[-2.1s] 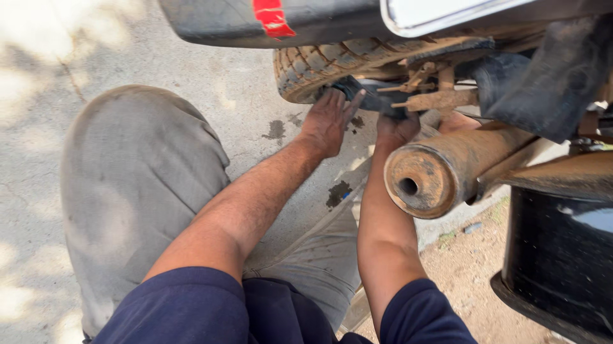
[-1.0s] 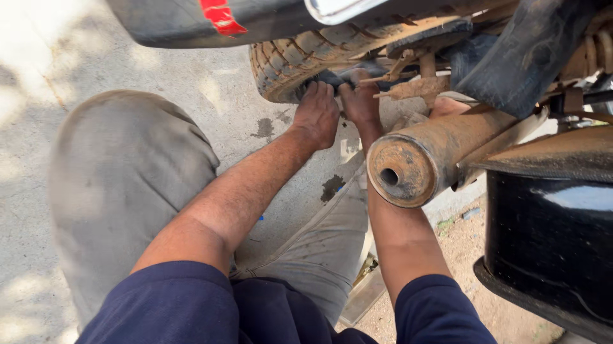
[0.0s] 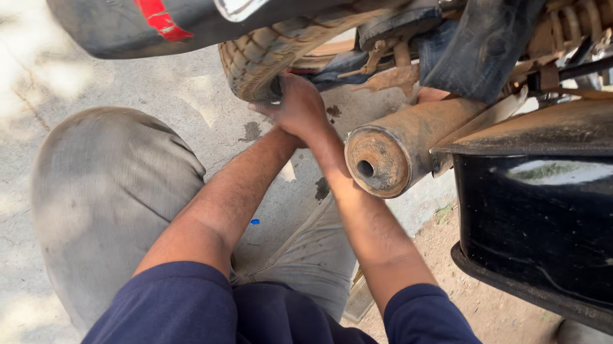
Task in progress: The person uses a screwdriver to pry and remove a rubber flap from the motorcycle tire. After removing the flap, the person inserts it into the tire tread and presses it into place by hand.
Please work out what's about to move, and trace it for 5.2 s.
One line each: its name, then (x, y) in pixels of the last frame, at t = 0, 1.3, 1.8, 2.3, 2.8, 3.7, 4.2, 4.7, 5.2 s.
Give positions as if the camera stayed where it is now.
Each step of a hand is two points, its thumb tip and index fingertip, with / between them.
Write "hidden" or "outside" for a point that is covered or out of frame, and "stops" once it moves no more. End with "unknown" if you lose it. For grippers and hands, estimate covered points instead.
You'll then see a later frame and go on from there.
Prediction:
black rubber inner tube: (443, 67) (417, 63) (384, 51) (383, 54) (385, 54) (396, 55) (396, 56) (388, 54) (380, 50)
dusty motorcycle tire: (263, 57) (254, 39) (256, 34) (250, 41) (256, 46) (257, 52) (261, 54) (257, 49) (254, 40)
left hand: (317, 127)/(321, 106) (275, 88)/(228, 56) (294, 98)/(249, 97) (286, 59)/(256, 98) (289, 82)/(252, 95) (288, 81)/(249, 96) (287, 80)/(249, 93) (286, 86)/(244, 98) (283, 80)/(244, 82)
right hand: (249, 108)/(271, 74) (281, 93)/(278, 69) (299, 95)/(297, 74) (291, 92)/(293, 85) (275, 75)/(280, 77) (320, 100)/(311, 78) (308, 85)/(307, 79) (279, 72)/(284, 78) (312, 84)/(297, 77)

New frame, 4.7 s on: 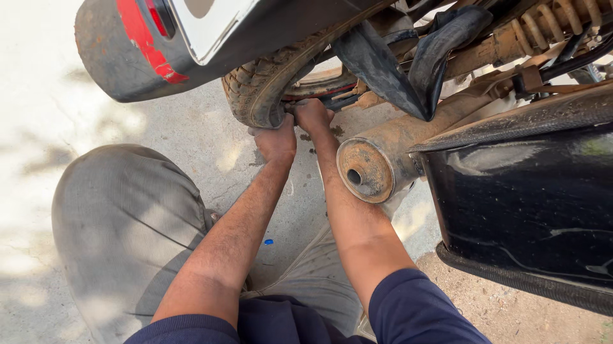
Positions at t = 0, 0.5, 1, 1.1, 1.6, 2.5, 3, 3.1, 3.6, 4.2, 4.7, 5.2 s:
black rubber inner tube: (383, 73) (375, 70) (369, 65) (370, 67) (383, 71) (390, 73) (391, 75) (390, 73) (385, 74) (378, 78) stops
dusty motorcycle tire: (262, 82) (259, 75) (255, 71) (258, 72) (263, 84) (266, 90) (265, 89) (264, 87) (263, 87) stops
left hand: (291, 112)/(254, 126) (287, 107)/(253, 113) (287, 108)/(252, 119) (289, 109)/(253, 119) (292, 114)/(256, 122) (291, 107)/(260, 106) (288, 109)/(254, 110) (288, 109)/(255, 112) (288, 110)/(257, 110) (287, 115)/(254, 119) (283, 112)/(251, 114) (286, 112)/(256, 113)
right hand: (284, 100)/(289, 105) (314, 107)/(301, 103) (323, 80)/(291, 102) (330, 78)/(294, 105) (327, 73)/(290, 96) (315, 71)/(292, 64) (325, 80)/(296, 70) (326, 83)/(298, 71) (327, 83)/(304, 70) (326, 84)/(303, 73) (327, 85)/(305, 70) (329, 83)/(311, 70)

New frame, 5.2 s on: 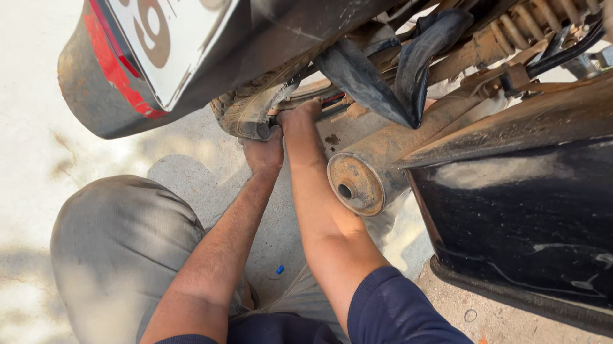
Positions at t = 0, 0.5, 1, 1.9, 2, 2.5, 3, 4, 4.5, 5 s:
right hand: (320, 92)/(301, 80) (307, 82)/(286, 81) (321, 86)/(297, 83) (321, 86)/(295, 86) (319, 85)/(295, 85) (317, 84)/(294, 96) (328, 80)/(300, 82) (317, 81)/(290, 86) (318, 80)/(295, 76) (318, 82)/(291, 87)

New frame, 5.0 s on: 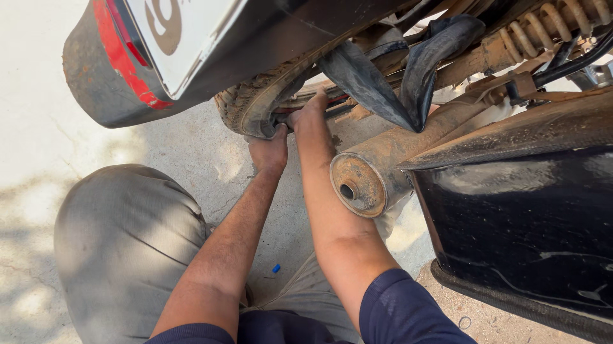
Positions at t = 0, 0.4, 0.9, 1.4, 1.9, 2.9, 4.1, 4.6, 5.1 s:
dusty motorcycle tire: (254, 101) (256, 100) (255, 93) (256, 80) (249, 80) (248, 86) (254, 94) (254, 98) (251, 93)
left hand: (284, 123)/(257, 127) (283, 121)/(256, 124) (286, 117)/(254, 128) (287, 120)/(280, 107) (281, 105)/(249, 128) (281, 117)/(247, 129) (282, 120)/(251, 128) (283, 120)/(250, 130) (283, 119)/(257, 125)
right hand: (323, 82)/(295, 86) (323, 83)/(299, 80) (309, 86)/(285, 90) (299, 128)/(292, 111) (300, 135)/(293, 112) (294, 137)/(293, 116) (314, 91)/(296, 77) stops

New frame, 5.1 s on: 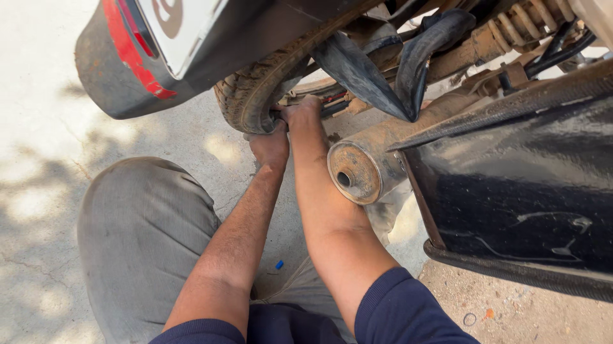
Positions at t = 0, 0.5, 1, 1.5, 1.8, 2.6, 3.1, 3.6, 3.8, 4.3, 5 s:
dusty motorcycle tire: (253, 92) (257, 99) (257, 97) (231, 91) (235, 103) (204, 81) (247, 79) (257, 95) (256, 95) (256, 100) (256, 103)
small metal nut: hidden hidden hidden hidden hidden hidden (390, 211) (313, 103) (312, 99) (307, 87) (301, 92)
left hand: (284, 117)/(259, 123) (285, 118)/(250, 127) (283, 117)/(248, 127) (272, 100)/(256, 111) (263, 127)/(263, 94) (263, 120)/(258, 94) (282, 103)/(246, 127) (285, 107)/(250, 124) (286, 109)/(253, 125) stops
right hand: (311, 88)/(293, 77) (314, 91)/(300, 77) (318, 89)/(300, 72) (315, 125)/(303, 120) (415, 255)/(427, 255) (363, 253)/(362, 255) (380, 209)/(386, 201) (302, 98)/(314, 85) (302, 88)/(315, 77) (298, 82)/(307, 69) (297, 89)/(306, 77)

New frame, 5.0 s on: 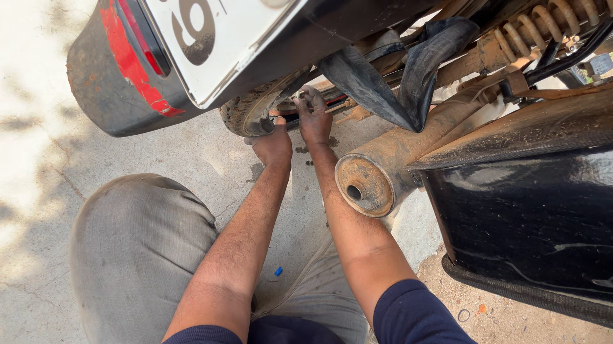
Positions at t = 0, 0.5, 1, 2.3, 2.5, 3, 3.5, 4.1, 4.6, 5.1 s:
left hand: (283, 116)/(250, 133) (282, 115)/(249, 132) (282, 117)/(249, 132) (283, 117)/(250, 133) (282, 117)/(248, 134) (283, 116)/(248, 132) (287, 120)/(249, 132) (288, 127)/(251, 133) (287, 129)/(257, 132) (290, 130)/(265, 129)
right hand: (294, 95)/(302, 83) (295, 96)/(304, 86) (297, 88)/(303, 76) (299, 83)/(297, 84) (299, 83)/(297, 81) (298, 86)/(298, 85) (299, 82)/(298, 87) (294, 81)/(297, 82) (298, 79)/(299, 80) (300, 82)/(299, 81)

